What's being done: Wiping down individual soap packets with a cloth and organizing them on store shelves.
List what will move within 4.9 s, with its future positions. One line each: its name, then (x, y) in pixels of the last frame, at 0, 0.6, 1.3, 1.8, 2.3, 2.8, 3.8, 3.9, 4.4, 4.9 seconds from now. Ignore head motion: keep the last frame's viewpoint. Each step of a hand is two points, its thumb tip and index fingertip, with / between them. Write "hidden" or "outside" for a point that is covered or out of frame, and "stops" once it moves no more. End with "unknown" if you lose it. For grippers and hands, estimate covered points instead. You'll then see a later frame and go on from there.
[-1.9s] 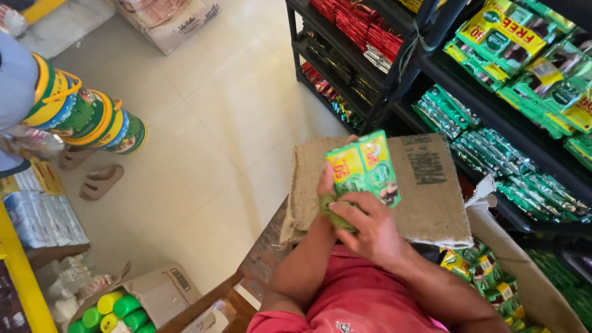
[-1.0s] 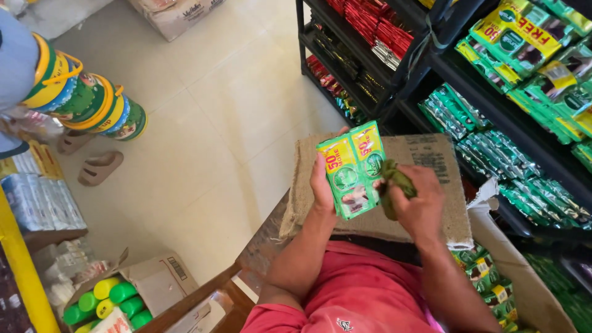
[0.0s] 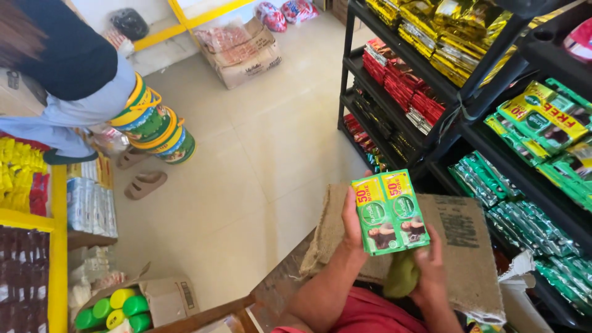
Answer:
green and yellow sachet bundle: (390, 212) (396, 216) (418, 218) (387, 223) (375, 220) (381, 226) (402, 237) (407, 240) (395, 237) (390, 220)
olive green cloth: (401, 273) (394, 278) (415, 276) (409, 245) (415, 259) (375, 230) (401, 239) (382, 239) (430, 238) (366, 252)
left hand: (353, 189)/(372, 174) (367, 197)/(386, 179) (388, 204)/(391, 196) (373, 209)/(392, 203) (346, 203)/(371, 199) (353, 213)/(378, 215) (378, 208)/(406, 220) (380, 210)/(406, 223) (369, 215)/(400, 211) (358, 206)/(383, 206)
right hand: (414, 255)/(425, 226) (399, 258)/(423, 228) (425, 251)/(428, 237) (394, 255)/(400, 237) (409, 265)/(417, 237) (373, 238)/(372, 224) (395, 240)/(398, 224) (379, 243)/(381, 226) (429, 228)/(435, 212) (362, 256)/(361, 241)

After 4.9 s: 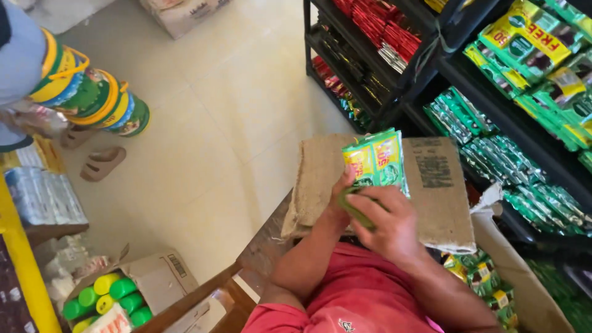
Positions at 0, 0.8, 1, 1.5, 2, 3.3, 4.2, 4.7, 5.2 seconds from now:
green and yellow sachet bundle: (377, 171) (371, 175) (374, 179) (381, 184) (376, 178) (388, 192) (351, 160) (362, 170) (362, 162)
olive green cloth: (354, 207) (370, 202) (411, 192) (379, 190) (393, 204) (396, 186) (417, 201) (389, 228) (401, 215)
left hand: (343, 159)/(370, 156) (346, 164)/(367, 165) (355, 172)/(376, 168) (369, 173)/(388, 173) (354, 165)/(374, 163) (376, 182)/(395, 176) (319, 155)/(334, 139) (328, 161)/(351, 148) (324, 148)/(352, 145)
right hand: (350, 212)/(348, 197) (365, 206)/(363, 191) (405, 189)/(409, 172) (372, 193)/(376, 176) (391, 203)/(392, 184) (389, 187)/(395, 173) (415, 194)/(422, 180) (390, 198)/(383, 186) (405, 183)/(401, 166)

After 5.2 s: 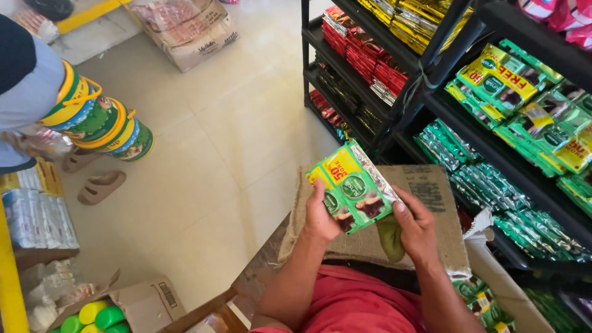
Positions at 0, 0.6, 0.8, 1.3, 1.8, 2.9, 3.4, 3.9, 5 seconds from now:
green and yellow sachet bundle: (352, 188) (356, 190) (359, 194) (376, 189) (349, 207) (360, 223) (359, 209) (359, 223) (331, 192)
olive green cloth: (391, 238) (392, 240) (389, 244) (404, 240) (385, 254) (370, 205) (350, 223) (372, 204) (391, 241)
left hand: (317, 174)/(343, 172) (334, 182)/(347, 173) (340, 184)/(350, 179) (316, 176)/(367, 169) (334, 194)/(363, 169) (357, 196)/(377, 186) (350, 194)/(372, 185) (346, 191)/(370, 185) (326, 217)/(341, 155)
right hand: (393, 206)/(389, 191) (397, 210)/(396, 195) (403, 218)/(393, 203) (414, 207)/(417, 188) (385, 218)/(381, 206) (368, 216)/(371, 199) (344, 242)/(351, 213) (369, 207)/(372, 193) (396, 218)/(383, 211)

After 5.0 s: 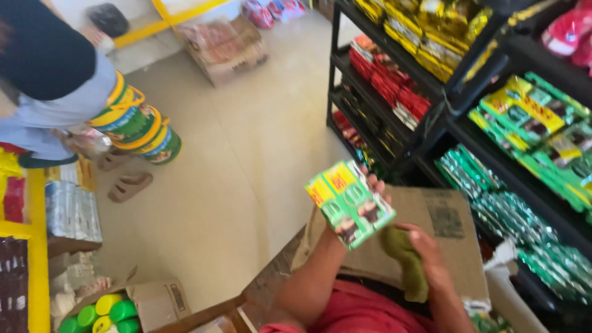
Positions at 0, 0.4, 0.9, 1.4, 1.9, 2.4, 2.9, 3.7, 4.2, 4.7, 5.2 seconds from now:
green and yellow sachet bundle: (350, 203) (363, 211) (373, 221) (381, 231) (398, 232) (393, 222) stops
olive green cloth: (405, 259) (391, 271) (411, 266) (429, 263) (451, 260) (405, 212) (399, 219) (418, 215) (395, 228) (411, 220) (418, 223)
left hand: (342, 227)/(362, 169) (343, 189)/(370, 172) (355, 216)/(344, 174) (361, 210)/(360, 200) (375, 225)/(395, 217) (385, 220)/(398, 207) (379, 218)/(388, 200) (384, 222)/(388, 195) (383, 216)/(389, 188) (386, 219)/(390, 191) (388, 220)/(393, 194)
right hand: (411, 236)/(398, 228) (386, 234)/(380, 225) (406, 231)/(402, 232) (413, 238)/(412, 222) (434, 222)/(431, 217) (397, 226)/(411, 203) (397, 230)/(401, 212) (413, 217)/(420, 204) (393, 236)/(397, 217) (405, 225)/(411, 206) (414, 223)/(419, 208)

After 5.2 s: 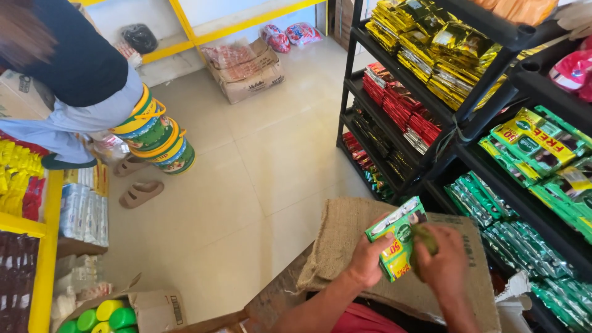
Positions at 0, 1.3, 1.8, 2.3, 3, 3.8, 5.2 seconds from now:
green and yellow sachet bundle: (399, 239) (413, 240) (412, 246) (399, 241) (385, 229) (390, 241) (399, 244)
olive green cloth: (423, 244) (437, 293) hidden hidden (424, 237) (418, 240) (401, 256)
left hand: (393, 239)/(398, 213) (387, 235)/(401, 223) (389, 225)/(371, 215) (371, 229)/(404, 221) (358, 228)/(375, 195) (375, 239)/(384, 210) (384, 243)/(394, 215)
right hand: (418, 244)/(423, 228) (438, 262)/(432, 245) (412, 271)/(421, 260) (405, 270)/(402, 248) (414, 241)/(433, 222) (414, 239)/(420, 224) (393, 263)/(402, 244)

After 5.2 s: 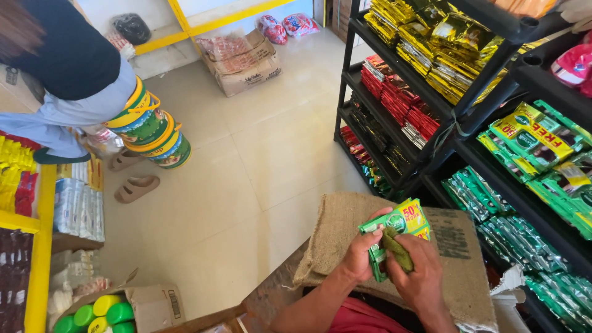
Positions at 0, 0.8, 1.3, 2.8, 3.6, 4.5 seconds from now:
green and yellow sachet bundle: (396, 238) (399, 238) (399, 244) (401, 257) (368, 217) (394, 241)
olive green cloth: (397, 250) (396, 251) (432, 235) (417, 248) (411, 232) (429, 283)
left hand: (381, 237)/(391, 210) (383, 229)/(396, 208) (375, 230)/(394, 210) (389, 262)/(411, 227) (351, 221)/(347, 190) (363, 248)/(382, 208)
right hand: (389, 257)/(398, 238) (388, 257)/(393, 240) (428, 229)/(439, 215) (415, 246)/(412, 228) (401, 234)/(408, 223) (444, 242)/(419, 229)

